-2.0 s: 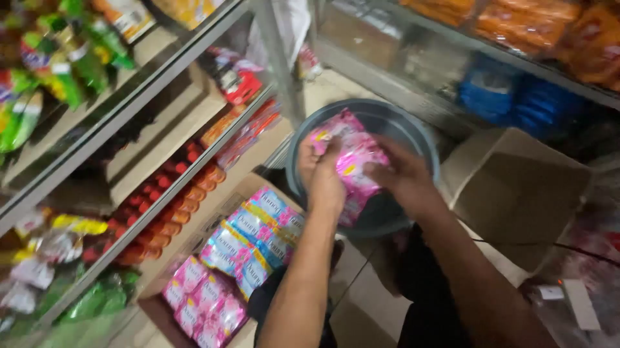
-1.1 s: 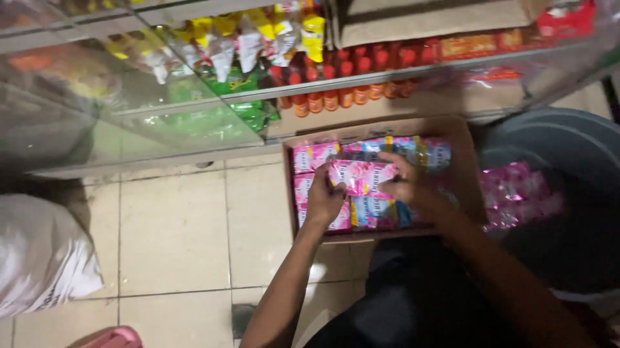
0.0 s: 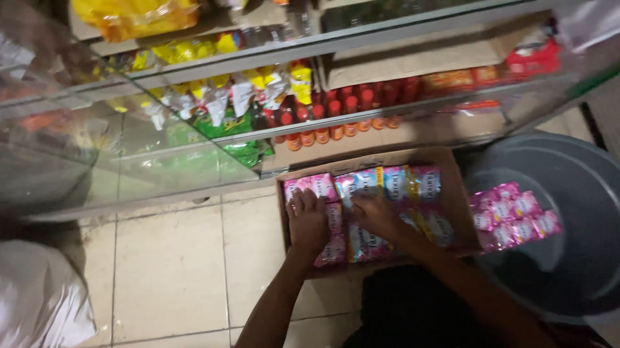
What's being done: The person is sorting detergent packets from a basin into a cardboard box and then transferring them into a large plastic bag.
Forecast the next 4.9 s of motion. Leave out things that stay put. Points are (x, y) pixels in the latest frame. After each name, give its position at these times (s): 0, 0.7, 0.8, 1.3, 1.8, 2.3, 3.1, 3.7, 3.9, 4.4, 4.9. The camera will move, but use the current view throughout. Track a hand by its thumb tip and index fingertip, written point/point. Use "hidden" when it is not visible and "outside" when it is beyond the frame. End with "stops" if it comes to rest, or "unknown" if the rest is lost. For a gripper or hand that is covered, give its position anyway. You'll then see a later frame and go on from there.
strip of pink Downy sachets: (519, 230) (519, 230) (519, 230) (519, 230) (510, 228) (531, 226) outside outside outside outside outside
left hand: (329, 218)/(324, 202) (612, 251)/(610, 241) outside (505, 229)/(506, 227) (496, 218)/(490, 219) (530, 240)/(523, 230) outside outside outside outside outside
right hand: (352, 207)/(353, 205) (538, 238)/(546, 238) (547, 246)/(551, 244) (488, 241)/(487, 241) (467, 236)/(470, 240) (528, 248)/(533, 243) outside outside outside outside outside

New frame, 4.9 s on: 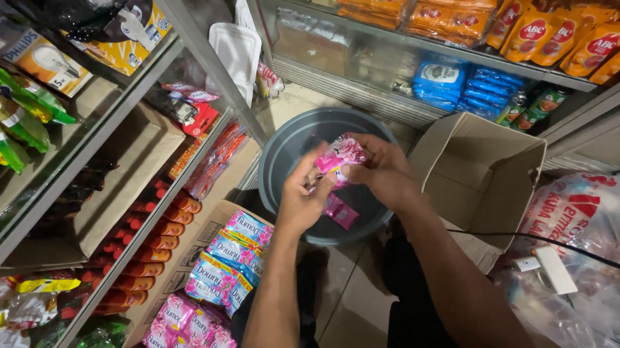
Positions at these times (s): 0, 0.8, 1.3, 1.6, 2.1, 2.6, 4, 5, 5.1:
strip of pink Downy sachets: (338, 160) (335, 175) (325, 170) (357, 155) (340, 165) (317, 172) (318, 176) (350, 155) (341, 166)
left hand: (334, 175)/(322, 139) (327, 166)/(333, 155) (321, 159)/(321, 146) (350, 181)/(347, 187) (327, 170)/(328, 163) (296, 152)/(269, 131) (302, 157)/(304, 151) (337, 167)/(342, 179) (338, 163)/(343, 174)
right hand: (340, 170)/(340, 139) (338, 159)/(342, 153) (335, 167)/(342, 168) (358, 129)/(364, 133) (342, 148)/(349, 140) (337, 156)/(328, 144) (338, 166)/(329, 147) (346, 149)/(355, 145) (337, 157)/(345, 152)

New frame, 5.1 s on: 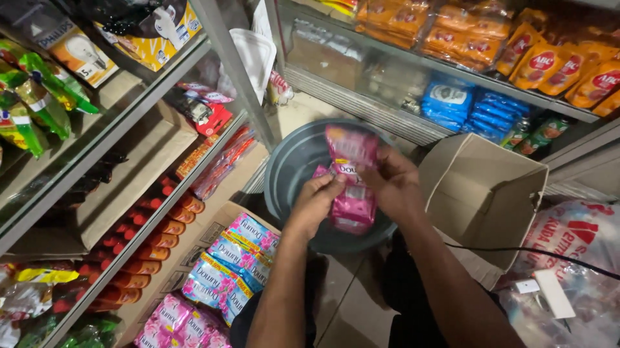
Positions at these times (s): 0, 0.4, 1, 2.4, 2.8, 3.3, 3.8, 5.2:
strip of pink Downy sachets: (352, 176) (338, 197) (339, 179) (312, 171) (309, 174) (218, 246) (165, 317) (156, 323)
left hand: (352, 173)/(356, 183) (325, 168)/(325, 163) (339, 172)/(325, 147) (297, 157)/(295, 156) (306, 159)/(284, 150) (195, 263)/(176, 236) (159, 338)/(138, 324) (274, 208)/(280, 213)
right hand: (354, 166)/(363, 162) (355, 181)/(340, 181) (342, 182)/(346, 163) (326, 183)/(329, 158) (329, 186)/(332, 163) (234, 232)/(226, 216) (175, 298)/(162, 290) (299, 200)/(298, 203)

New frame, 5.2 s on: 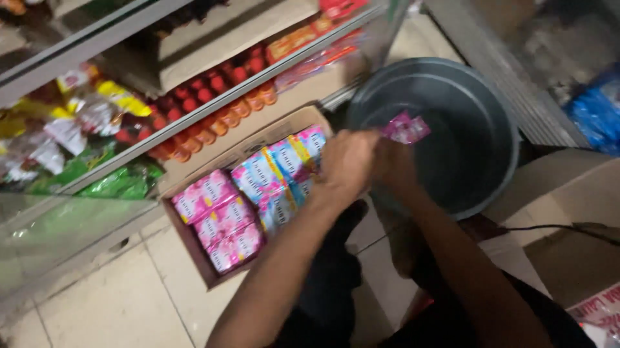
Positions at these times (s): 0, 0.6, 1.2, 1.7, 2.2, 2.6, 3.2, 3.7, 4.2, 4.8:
strip of pink Downy sachets: (405, 130) (405, 130) (409, 129) (445, 153) (508, 177) (494, 163) (487, 163) (515, 179) (505, 162) (509, 168)
left hand: (372, 142)/(373, 149) (432, 182)/(442, 164) (405, 162)/(404, 148) (418, 175)/(418, 157) (505, 201)/(500, 198) (506, 113)/(494, 124) (493, 127)/(484, 128) (514, 174)/(504, 176) (504, 158)/(507, 154) (519, 140)/(489, 157)
right hand: (382, 143)/(381, 145) (383, 135)/(382, 138) (387, 185)/(390, 176) (451, 151)/(453, 147) (551, 135)/(549, 141) (487, 180)/(490, 173) (513, 147)/(494, 158) (526, 156)/(519, 150) (510, 152)/(536, 132) (503, 162)/(513, 147)

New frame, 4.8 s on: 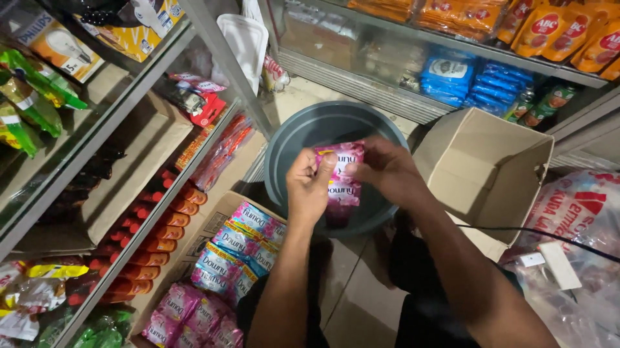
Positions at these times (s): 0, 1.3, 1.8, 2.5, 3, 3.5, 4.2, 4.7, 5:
strip of pink Downy sachets: (341, 174) (339, 178) (329, 167) (352, 160) (335, 178) (363, 158) (376, 161) (345, 176) (327, 163)
left hand: (335, 153)/(328, 173) (331, 159)/(332, 149) (315, 153)/(312, 139) (349, 167)/(352, 161) (325, 163)/(306, 141) (354, 165)/(349, 146) (379, 174)/(377, 174) (336, 158)/(323, 144) (318, 148)/(302, 135)
right hand: (350, 168)/(350, 154) (357, 173)/(341, 167) (336, 184)/(337, 171) (349, 159)/(356, 152) (354, 163)/(347, 137) (362, 156)/(372, 149) (379, 142)/(391, 137) (358, 170)/(350, 162) (346, 171)/(338, 157)

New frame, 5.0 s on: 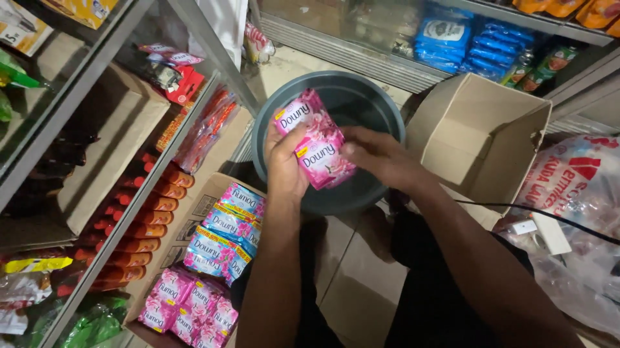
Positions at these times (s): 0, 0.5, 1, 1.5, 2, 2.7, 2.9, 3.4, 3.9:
cardboard box of Downy packets: (201, 265) (201, 265) (201, 265) (201, 265) (201, 265) (201, 265) (201, 265) (201, 265) (198, 280)
strip of pink Downy sachets: (315, 139) (324, 133) (318, 137) (342, 126) (310, 178) (216, 291) (223, 314) (219, 327) (215, 332)
left hand: (304, 123)/(287, 110) (344, 161)/(316, 116) (321, 141)/(295, 112) (363, 159)/(332, 110) (310, 197)/(299, 150) (190, 300)/(173, 297) (208, 327)/(195, 322) (223, 330)/(216, 319) (250, 321)/(233, 313)
right hand: (335, 147)/(326, 132) (345, 143)/(343, 130) (350, 147)/(339, 119) (388, 141)/(352, 111) (325, 158)/(320, 129) (221, 278)/(211, 261) (226, 296)/(215, 292) (224, 297)/(210, 290) (191, 280)/(159, 251)

